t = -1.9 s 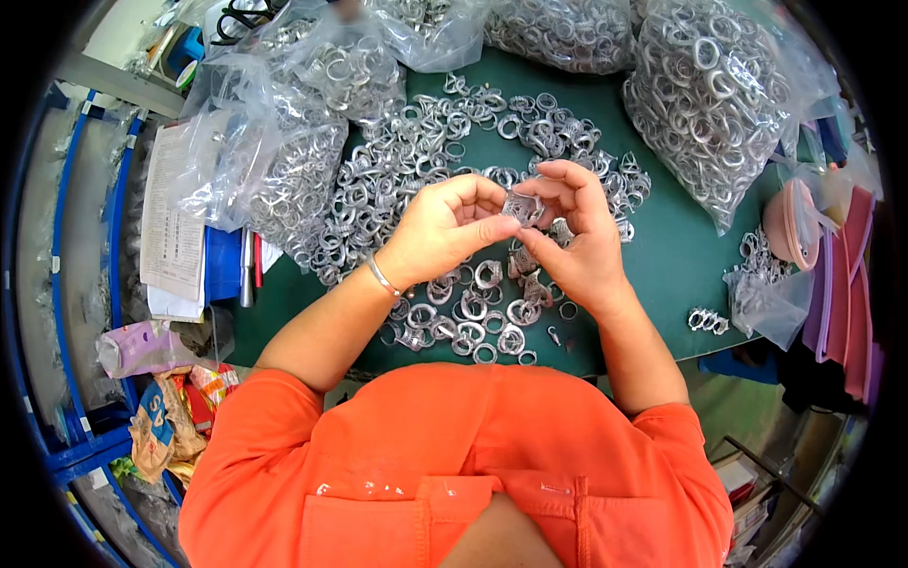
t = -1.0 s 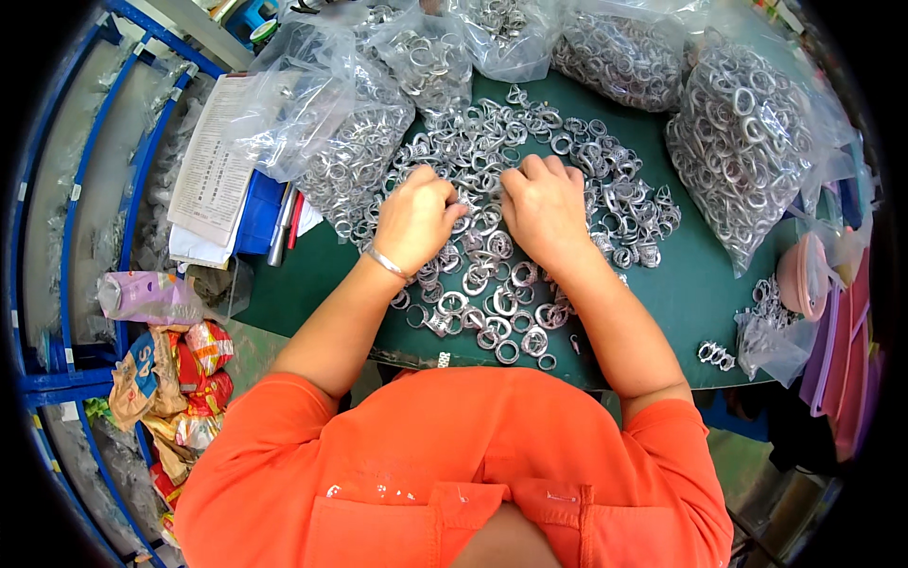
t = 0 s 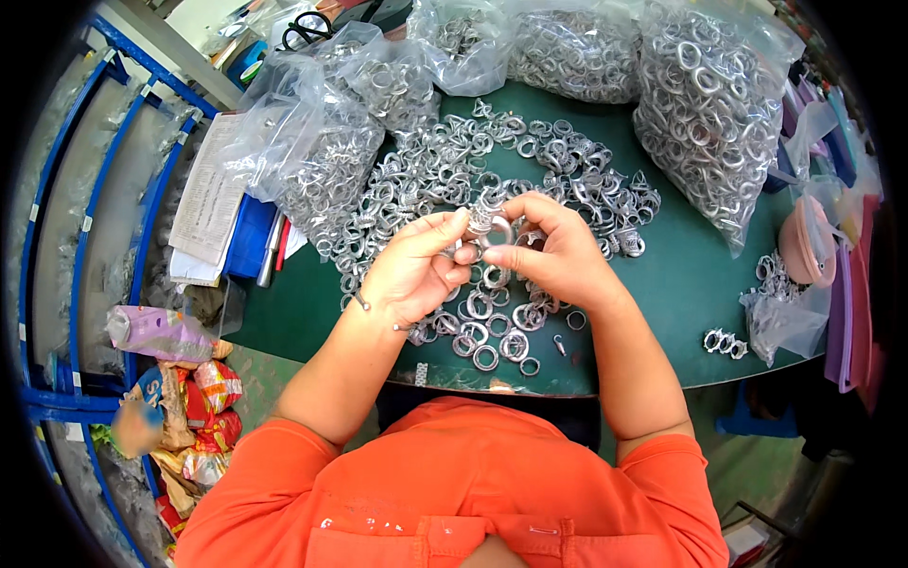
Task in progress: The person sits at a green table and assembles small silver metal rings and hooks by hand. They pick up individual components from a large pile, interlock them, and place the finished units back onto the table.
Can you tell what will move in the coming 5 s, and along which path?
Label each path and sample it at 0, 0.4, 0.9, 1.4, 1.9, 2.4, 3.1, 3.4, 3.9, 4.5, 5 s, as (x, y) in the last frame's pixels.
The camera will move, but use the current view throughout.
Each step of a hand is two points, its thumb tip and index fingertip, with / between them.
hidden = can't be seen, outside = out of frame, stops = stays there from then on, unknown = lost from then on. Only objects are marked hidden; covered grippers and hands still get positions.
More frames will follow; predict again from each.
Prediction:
wide patterned silver ring: (480, 222) (466, 231) (463, 225) (474, 252) hidden hidden hidden hidden hidden (347, 222) (413, 242)
smooth silver ring: (497, 233) (490, 237) (489, 230) (495, 250) (504, 245) (518, 242) (497, 280) (498, 257) (491, 274) (525, 233) (535, 237)
thin silver ring: hidden hidden hidden hidden hidden hidden hidden (475, 240) (421, 220) (353, 197) (417, 206)
left hand: (452, 208)/(474, 221) (472, 236)/(475, 219) (465, 228)/(473, 212) (465, 239)/(474, 233) (487, 266)/(477, 258) (496, 250)/(486, 240) (471, 301)/(464, 293) (477, 267)/(471, 260) (476, 285)/(460, 274) (331, 177)/(365, 169) (368, 191)/(428, 183)
right hand: (491, 254)/(495, 223) (490, 251)/(494, 234) (494, 233)/(494, 226) (507, 249)/(500, 235) (508, 248)/(501, 236) (517, 244)/(517, 235) (493, 295)/(491, 279) (499, 264)/(492, 247) (489, 282)/(489, 260) (530, 239)/(532, 225) (550, 206)/(508, 214)

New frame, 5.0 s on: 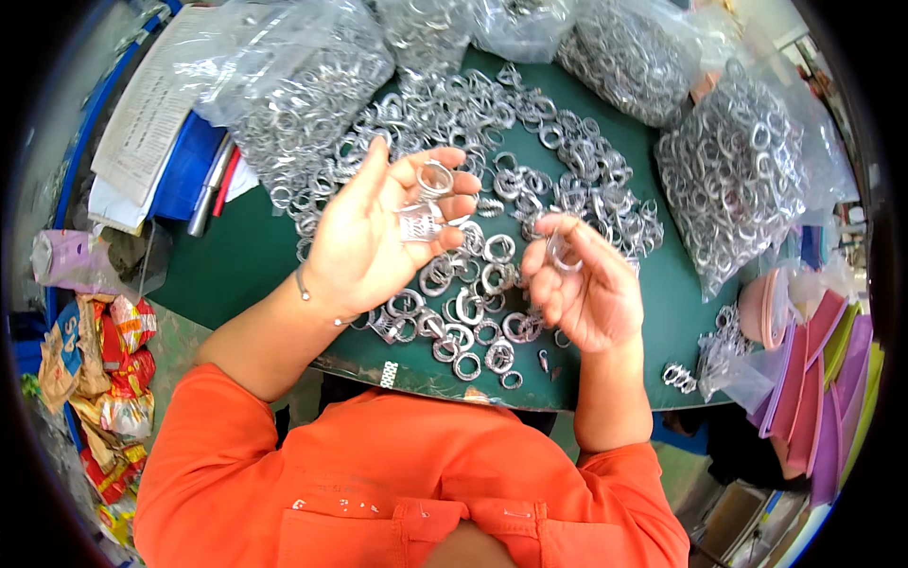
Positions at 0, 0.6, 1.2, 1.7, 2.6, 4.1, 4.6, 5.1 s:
smooth silver ring: (563, 253) (580, 189) hidden hidden hidden hidden hidden hidden
thick silver ring: hidden hidden hidden hidden (559, 166) (509, 264) (505, 253) (504, 237)
ribbed silver ring: hidden hidden hidden hidden hidden (519, 274) (507, 268) (518, 249)
left hand: (372, 140)/(456, 152) (500, 396)/(551, 327) (505, 367)/(535, 319) (503, 365)/(535, 318) (525, 337)/(525, 240) (500, 271)/(517, 215) (488, 250)/(499, 246) (485, 239)/(489, 229)
right hand: (588, 224)/(541, 218) (590, 160)/(584, 146) outside (569, 123)/(570, 114) (564, 182)/(563, 173) (533, 275)/(542, 272) (525, 267)/(530, 264) (521, 260)/(520, 239)

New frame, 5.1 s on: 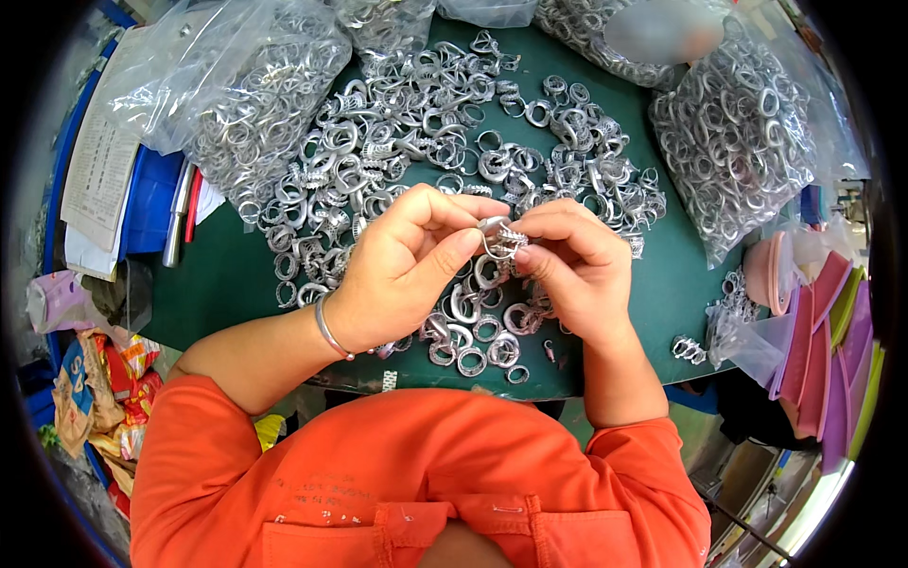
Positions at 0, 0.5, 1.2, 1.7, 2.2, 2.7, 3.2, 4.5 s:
thick silver ring: (494, 231) (486, 233) (489, 236) (480, 239) (471, 280) (509, 333) (513, 320) (463, 264)
ribbed silver ring: (511, 243) (508, 235) (508, 258) (507, 236) (581, 222) (540, 169) (532, 197) hidden
thick silver ring: hidden hidden hidden hidden hidden hidden (465, 192) (501, 264)
left hand: (473, 237)/(476, 224) (487, 258)/(498, 215) (483, 250)/(488, 214) (477, 234)/(479, 207) (473, 265)/(498, 261) (511, 346)/(514, 330) (508, 326)/(514, 311) (501, 294)/(512, 241)
right hand: (515, 253)/(512, 231) (520, 243)/(517, 219) (517, 248)/(518, 235) (509, 255)/(514, 238) (574, 204)/(571, 207) (532, 171)/(523, 154) (501, 205)/(496, 192) (546, 297)/(539, 297)

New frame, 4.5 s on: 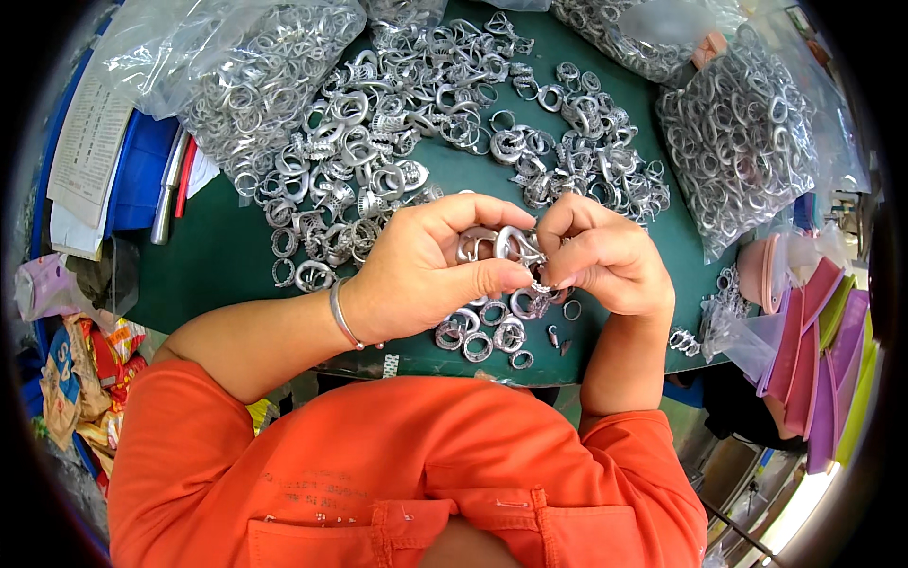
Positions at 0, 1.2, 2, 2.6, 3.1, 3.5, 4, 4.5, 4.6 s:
thick silver ring: (475, 244) hidden hidden (460, 232) (459, 221) (446, 229) hidden hidden hidden
thick silver ring: (512, 246) (500, 203) (503, 211) (510, 215) (494, 217) (489, 237) (502, 251) stops
ribbed silver ring: (538, 270) (528, 208) (519, 234) (538, 218) (528, 212) (574, 169) hidden hidden hidden
left hand: (515, 277)/(526, 222) (485, 214)/(489, 192) (485, 235)/(492, 221) (499, 237)/(498, 225) (504, 246)/(501, 190) (482, 236)/(489, 215) (496, 258)/(508, 246) stops
right hand: (559, 282)/(553, 281) (536, 229)/(538, 205) (531, 238)/(538, 232) (558, 218)/(545, 203) (537, 218)/(536, 192) (582, 170)/(568, 166) (535, 85)/(536, 76) (534, 75)/(537, 63) (540, 64)/(542, 56)

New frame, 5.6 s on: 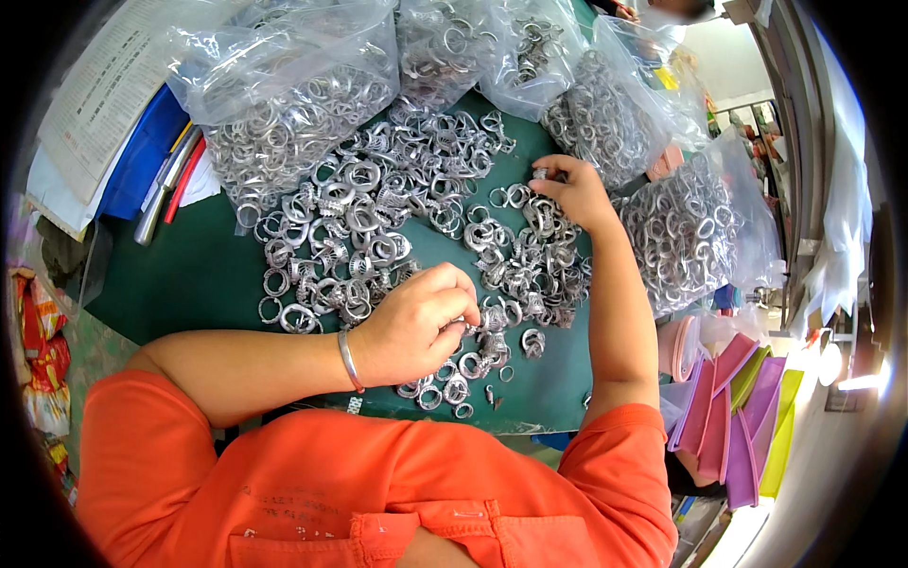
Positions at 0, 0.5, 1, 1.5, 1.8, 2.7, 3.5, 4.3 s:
thick silver ring: (464, 324) (466, 291) (465, 293) (465, 296) (455, 299) (452, 303) (448, 313) hidden
bunch of silver rings: (542, 175) (571, 207) (731, 210) (683, 94) hidden hidden hidden hidden
small silver ring: hidden hidden hidden hidden hidden (625, 111) (778, 264) hidden
left hand: (456, 323)/(466, 323) (456, 307)/(469, 280) (451, 307)/(463, 284) (453, 309)/(467, 290) (456, 311)/(468, 296) (459, 314)/(468, 302) (442, 309)/(453, 301) (436, 301)/(447, 293)
right hand: (534, 184)/(537, 165) (589, 214)/(571, 184) (751, 214)/(740, 188) (696, 71)/(686, 78) (632, 82)/(630, 72) (624, 99)/(626, 92) (776, 262)/(785, 258) (734, 290)/(742, 289)

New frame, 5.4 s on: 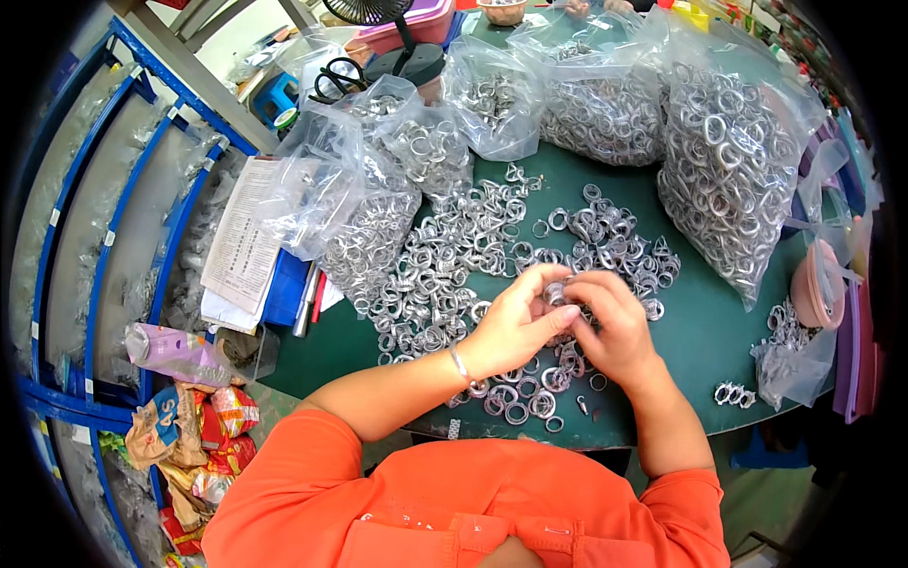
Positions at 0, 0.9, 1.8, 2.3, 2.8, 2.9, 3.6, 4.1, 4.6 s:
left hand: (569, 313)/(566, 273) (428, 117)/(421, 111) (526, 259)/(531, 238) (525, 290)/(533, 270) (529, 155)/(528, 131) (552, 205)/(559, 190) (548, 285)/(553, 251) (492, 277)/(487, 262) (515, 319)/(516, 309)
right hand: (577, 306)/(579, 285) (600, 286)/(600, 277) (595, 289)/(594, 280) (593, 289)/(592, 281) (594, 291)/(593, 282) (593, 291)/(593, 282) (636, 260)/(630, 258) (592, 323)/(603, 323) (601, 291)/(598, 290)

